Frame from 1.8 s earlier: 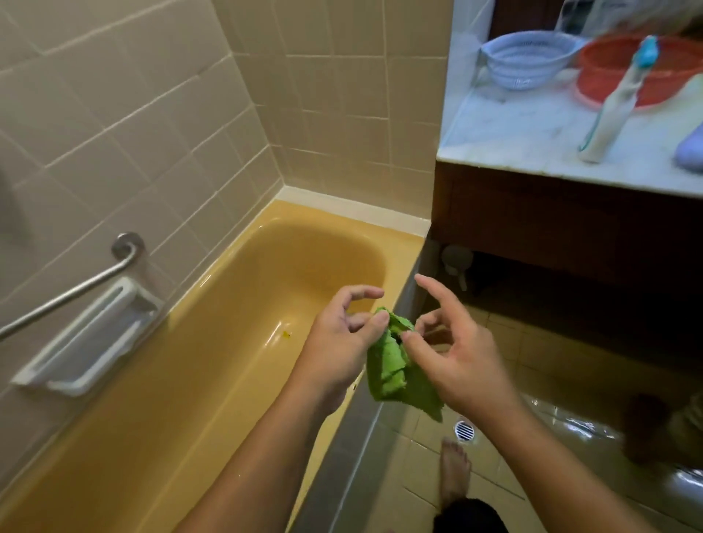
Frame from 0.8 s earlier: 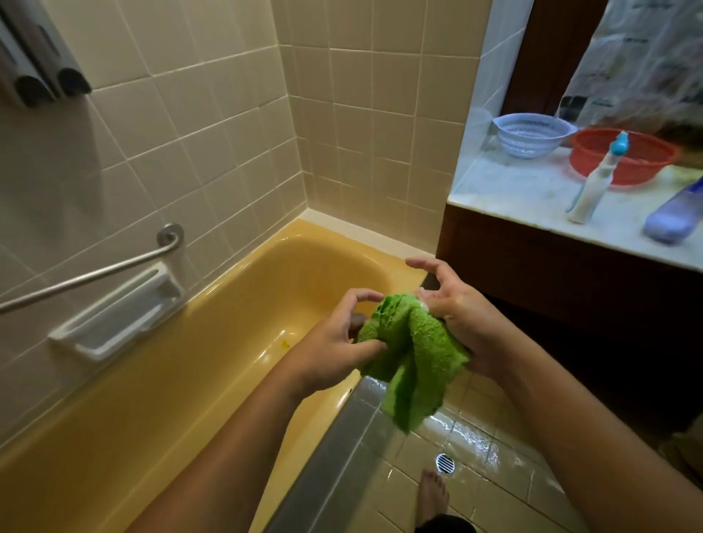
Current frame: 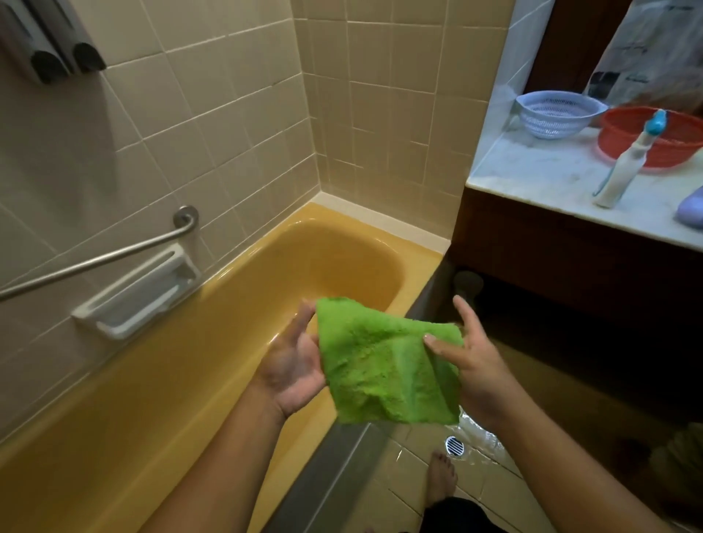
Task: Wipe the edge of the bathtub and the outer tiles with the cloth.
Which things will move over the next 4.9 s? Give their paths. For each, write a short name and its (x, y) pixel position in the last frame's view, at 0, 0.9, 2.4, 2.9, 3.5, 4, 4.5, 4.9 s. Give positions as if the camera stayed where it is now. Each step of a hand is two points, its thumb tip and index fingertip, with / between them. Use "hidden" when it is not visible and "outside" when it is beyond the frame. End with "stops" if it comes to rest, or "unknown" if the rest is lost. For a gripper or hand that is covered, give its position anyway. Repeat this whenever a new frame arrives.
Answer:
green cloth: (387, 365) (387, 351) outside outside outside outside outside outside
left hand: (329, 307)/(344, 303) (344, 352)/(333, 351) outside outside outside outside outside outside
right hand: (423, 344)/(448, 294) (411, 338)/(423, 335) outside outside outside outside outside outside

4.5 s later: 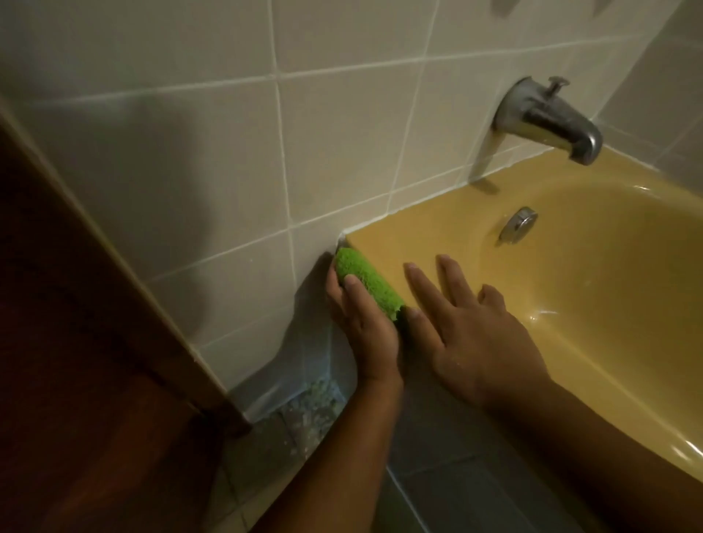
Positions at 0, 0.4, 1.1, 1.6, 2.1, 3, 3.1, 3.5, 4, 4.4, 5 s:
green cloth: (368, 282) (365, 314) (363, 323) (363, 343) (363, 360) (376, 415) (379, 414) (395, 404) (431, 398) (398, 422) (407, 440)
left hand: (349, 277)/(335, 259) (344, 312)/(333, 288) (344, 315)/(339, 298) unknown
right hand: (413, 312)/(414, 260) (408, 316)/(412, 264) (404, 321)/(404, 269) (398, 315)/(398, 264) (409, 320)/(417, 270) (429, 348)/(428, 290) (429, 351)/(429, 290) (441, 355)/(437, 299) (462, 378)/(448, 313) (452, 369)/(443, 310) (463, 375)/(455, 316)

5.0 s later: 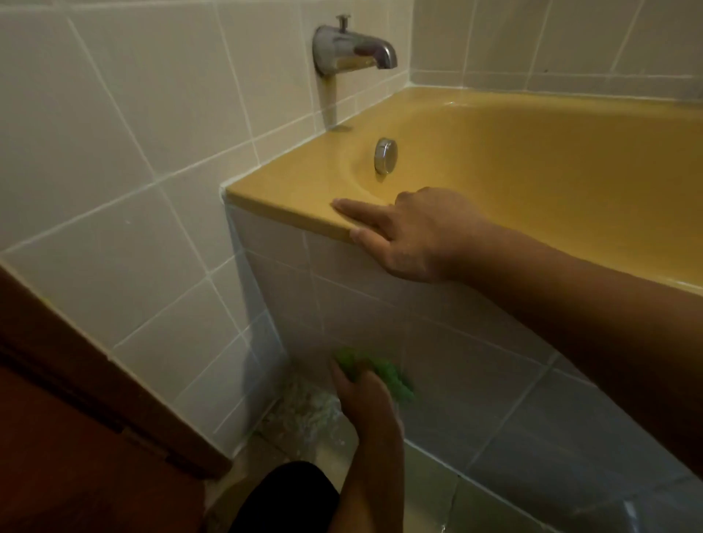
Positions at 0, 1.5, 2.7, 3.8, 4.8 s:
green cloth: (376, 370) (418, 399) (492, 347) (512, 334) (507, 308)
left hand: (361, 367)/(334, 353) (403, 391)/(401, 389) (465, 343)/(455, 324) (470, 306)/(478, 285) (536, 250)/(555, 247)
right hand: (352, 225)/(330, 190) (420, 243)/(388, 212) (509, 342)/(530, 316) (508, 406)/(536, 364) (459, 292)/(538, 289)

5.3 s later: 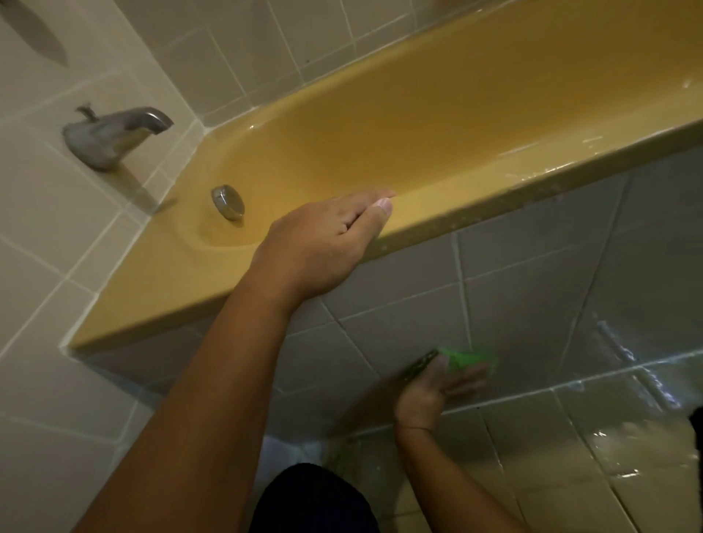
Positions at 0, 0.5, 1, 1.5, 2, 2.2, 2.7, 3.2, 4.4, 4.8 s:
green cloth: (450, 362) (405, 330) (433, 260) (458, 393) (500, 284) (481, 221) (490, 372) (529, 302) (581, 316) (631, 206)
left hand: (381, 197)/(393, 183) (377, 199)/(386, 188) (404, 193)/(400, 189) (403, 190)/(375, 226) (413, 191)/(390, 213) (431, 184)/(415, 190) (465, 172)/(433, 204) (488, 161)/(458, 189) (582, 162)/(607, 113) (629, 135)/(659, 91)
right hand: (447, 350)/(482, 363) (430, 321)/(444, 339) (395, 278)/(455, 234) (434, 361)/(453, 369) (490, 273)/(547, 270) (433, 237)/(502, 187) (507, 376)/(516, 371) (529, 305)/(544, 305) (573, 312)/(593, 315) (581, 219)/(659, 181)

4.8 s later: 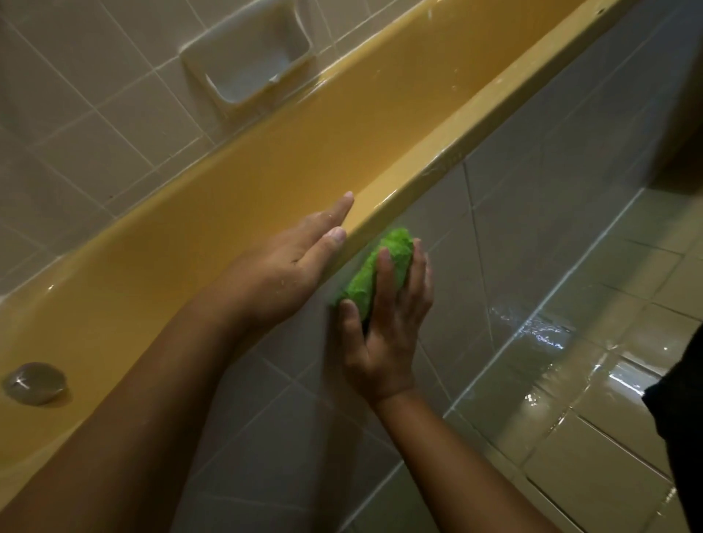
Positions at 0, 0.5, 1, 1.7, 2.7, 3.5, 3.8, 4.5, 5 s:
green cloth: (380, 270) (441, 401) (412, 191) (453, 384) (464, 362) (451, 178) (506, 251) (519, 170) (525, 237)
left hand: (342, 228)/(353, 188) (366, 221)/(373, 177) (377, 199)/(396, 162) (401, 189)/(418, 149) (421, 175)/(441, 134) (435, 155)/(454, 121) (450, 151)/(469, 109) (487, 120)/(498, 86) (513, 102)/(521, 68)
right hand: (352, 293)/(389, 246) (461, 378)/(471, 390) (381, 213)/(420, 168) (468, 347)/(463, 361) (472, 339)/(489, 345) (427, 203)/(456, 152) (504, 250)/(516, 241) (512, 159)/(541, 156) (517, 233)/(530, 229)

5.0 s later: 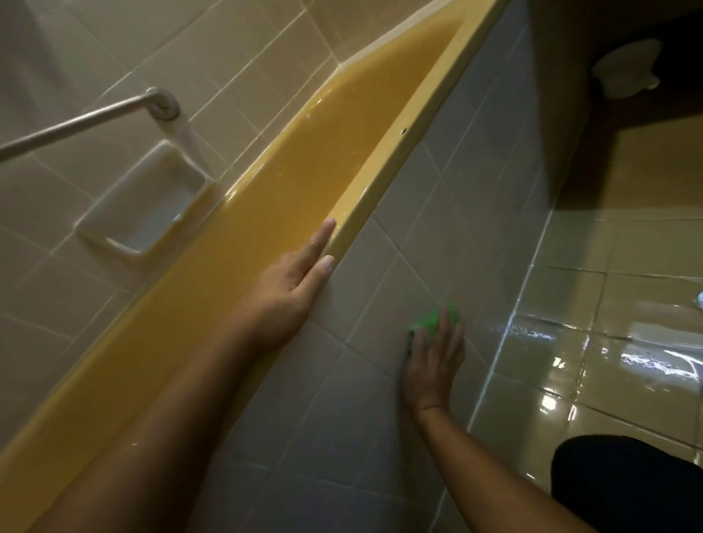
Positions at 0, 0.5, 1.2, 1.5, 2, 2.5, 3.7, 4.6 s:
green cloth: (432, 325) (452, 359) (438, 296) (484, 361) (397, 198) (480, 304) (383, 180) (502, 284)
left hand: (326, 258)/(333, 215) (330, 251)/(338, 208) (341, 227)/(350, 194) (369, 232)/(362, 177) (369, 192)/(371, 165) (374, 189)/(374, 159) (357, 143)/(373, 150) (411, 132)/(402, 116)
right hand: (419, 329)/(437, 311) (450, 350)/(466, 356) (427, 301)/(435, 288) (481, 356)/(490, 354) (372, 216)/(394, 177) (471, 300)/(487, 297) (371, 203)/(386, 154) (492, 270)/(492, 286)

